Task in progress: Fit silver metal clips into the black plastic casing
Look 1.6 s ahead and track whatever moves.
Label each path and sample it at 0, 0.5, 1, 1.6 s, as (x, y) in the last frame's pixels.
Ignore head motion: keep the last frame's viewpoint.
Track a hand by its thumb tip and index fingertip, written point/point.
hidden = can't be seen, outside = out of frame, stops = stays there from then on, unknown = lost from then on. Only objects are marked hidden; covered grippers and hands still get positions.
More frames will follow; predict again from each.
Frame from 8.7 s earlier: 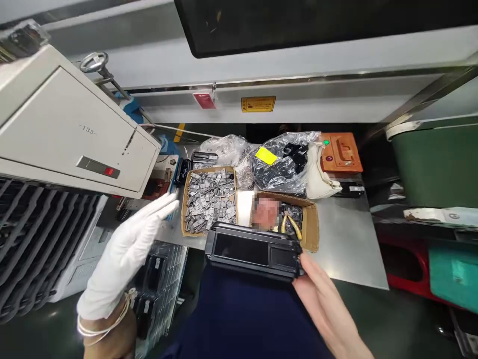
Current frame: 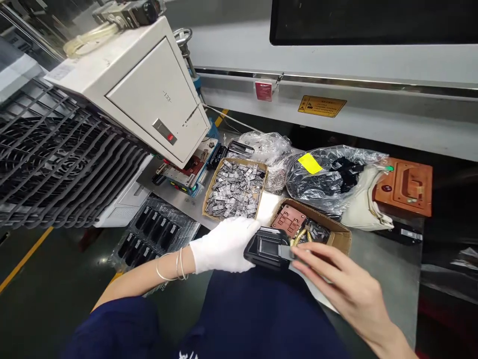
black plastic casing: (269, 249) (276, 245) (266, 225) (269, 215)
silver metal clip: (285, 252) (275, 246) hidden hidden
left hand: (256, 256)/(259, 237) (260, 246)/(265, 230) (252, 224)/(269, 210) (256, 214)/(272, 204)
right hand: (302, 263)/(290, 252) (285, 256)/(284, 246) (282, 242)/(276, 239) (285, 229)/(282, 238)

